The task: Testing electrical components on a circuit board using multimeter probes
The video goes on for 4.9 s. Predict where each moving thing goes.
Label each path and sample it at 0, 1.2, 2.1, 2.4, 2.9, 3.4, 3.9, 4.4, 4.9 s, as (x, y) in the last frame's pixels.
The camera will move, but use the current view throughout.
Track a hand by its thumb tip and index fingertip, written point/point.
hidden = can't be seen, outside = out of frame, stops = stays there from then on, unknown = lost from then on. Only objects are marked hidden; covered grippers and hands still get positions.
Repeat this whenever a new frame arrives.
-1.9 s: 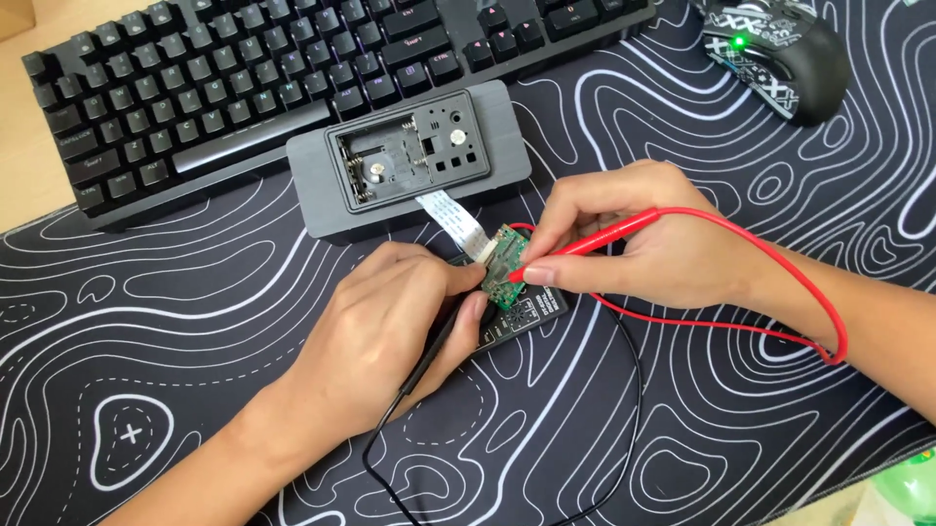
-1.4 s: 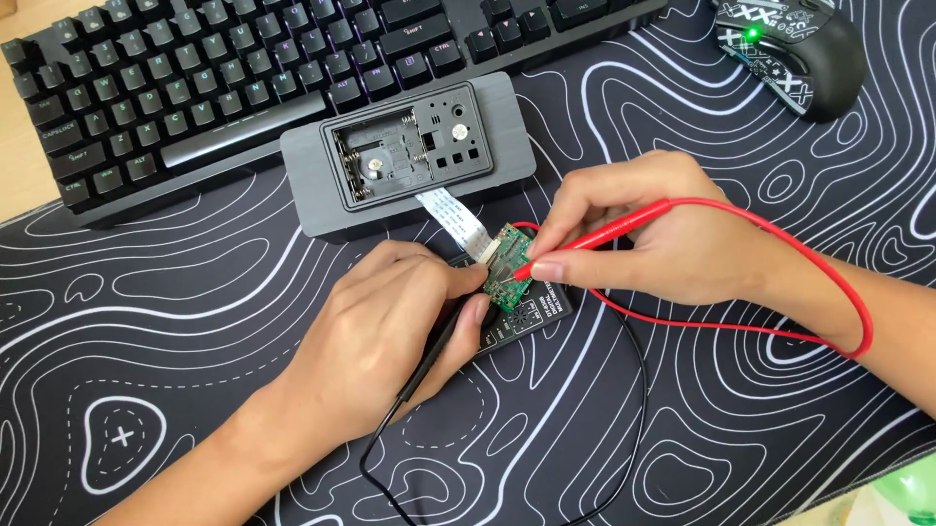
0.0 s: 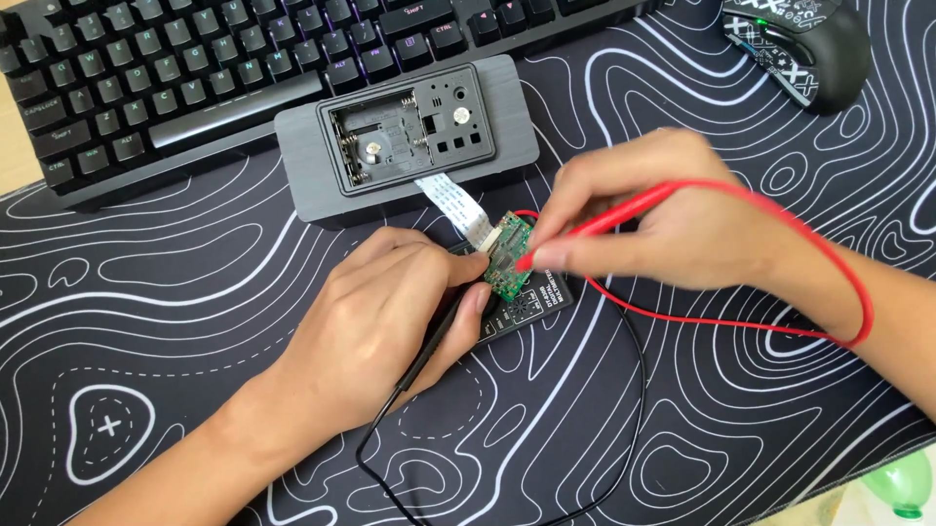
red multimeter probe: (600, 224) (607, 218) (628, 155) (594, 227) (610, 203) (619, 224) (617, 251) (622, 261) (621, 262)
black multimeter probe: (433, 340) (433, 336) (430, 339) (432, 338) (433, 337) (435, 347) (446, 339) (444, 362) (447, 351)
left hand: (482, 292)/(461, 288) (483, 290)/(463, 283) (484, 292)/(462, 286) (484, 291)/(463, 285) (484, 290)/(460, 287) (487, 287)/(467, 288) (490, 282)/(476, 281) (493, 274)/(477, 284) (486, 280)/(468, 290)
right hand: (537, 265)/(538, 253) (544, 260)/(533, 246) (559, 204)/(558, 188) (538, 267)/(530, 252) (545, 244)/(545, 230) (550, 261)/(544, 244) (558, 271)/(533, 263) (558, 280)/(536, 270) (555, 278)/(538, 267)

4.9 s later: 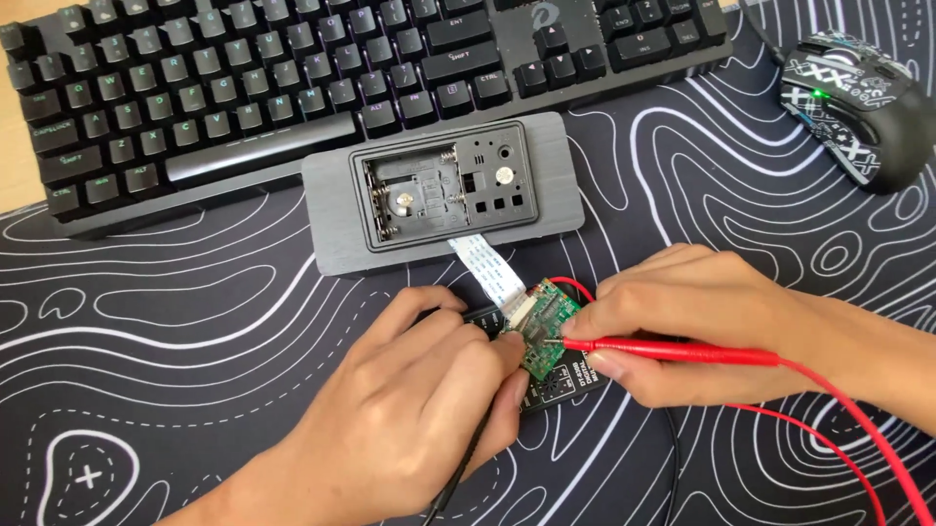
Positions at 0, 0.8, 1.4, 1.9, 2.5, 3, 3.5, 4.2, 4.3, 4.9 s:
red multimeter probe: (668, 351) (679, 338) (668, 346) (683, 319) (665, 319) (663, 307) (655, 300) (650, 325) stops
black multimeter probe: (471, 441) (475, 431) (471, 432) (461, 435) (454, 438) (437, 422) (439, 411) (442, 392) (441, 392) (445, 443)
left hand: (519, 361)/(497, 369) (515, 363)/(497, 369) (515, 367)/(496, 370) (519, 377)/(505, 373) (525, 395)/(526, 378) (514, 414)/(526, 397) (514, 409)/(521, 389) (507, 376)/(511, 351) (507, 375)/(511, 350) (507, 384)/(493, 377)
right hand: (592, 359)/(573, 343) (599, 345)/(579, 332) (595, 355)/(571, 341) (609, 331)/(587, 323) (592, 334)/(573, 323) (593, 334)/(575, 323) (591, 329)/(569, 315) (590, 367)/(553, 343) (590, 370)/(553, 344) (589, 355)/(564, 332)

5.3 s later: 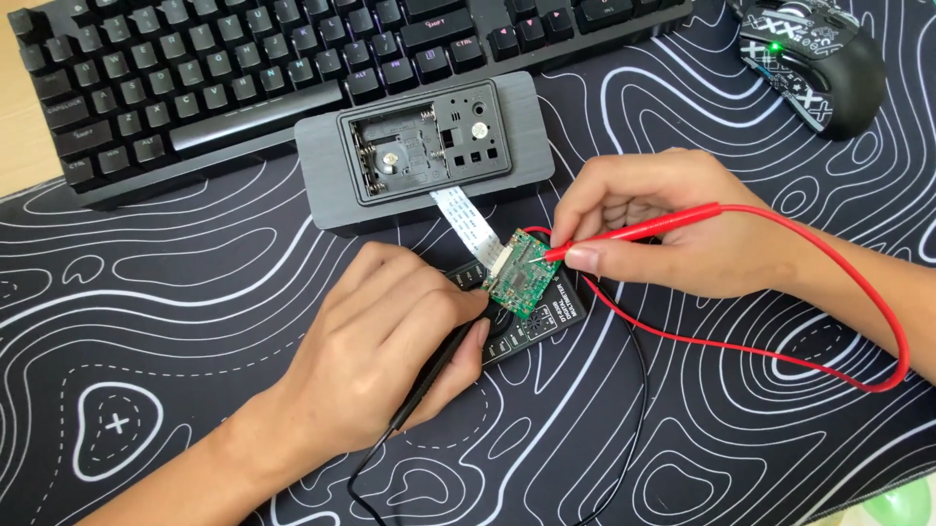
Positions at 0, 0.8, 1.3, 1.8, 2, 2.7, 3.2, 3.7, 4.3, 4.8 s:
red multimeter probe: (633, 231) (634, 254) (621, 303) (645, 269) (648, 261) (660, 233) (629, 265) (631, 258) (618, 253) (617, 254)
black multimeter probe: (433, 367) (415, 376) (414, 381) (413, 378) (412, 378) (422, 370) (429, 357) (420, 351) (419, 360) (421, 365)
small green circuit board: (522, 273) (518, 277) (508, 316) (504, 310) (502, 303) (517, 276) (506, 278) stops
left hand: (485, 315)/(471, 312) (483, 304)/(465, 314) (468, 328)/(457, 336) (471, 319)/(457, 329) (473, 312)/(448, 327) (482, 295)/(450, 321) (480, 304)/(473, 294) (474, 300)/(463, 291) (469, 297)/(450, 308) (467, 299)/(441, 314)
right hand: (567, 261)/(557, 248) (572, 275)/(567, 277) (561, 327)/(548, 318) (575, 282)/(567, 280) (578, 271)/(577, 270) (581, 236)/(578, 227) (562, 276)/(550, 262) (558, 265)/(553, 252) (541, 261)/(539, 262) (542, 263)/(540, 260)

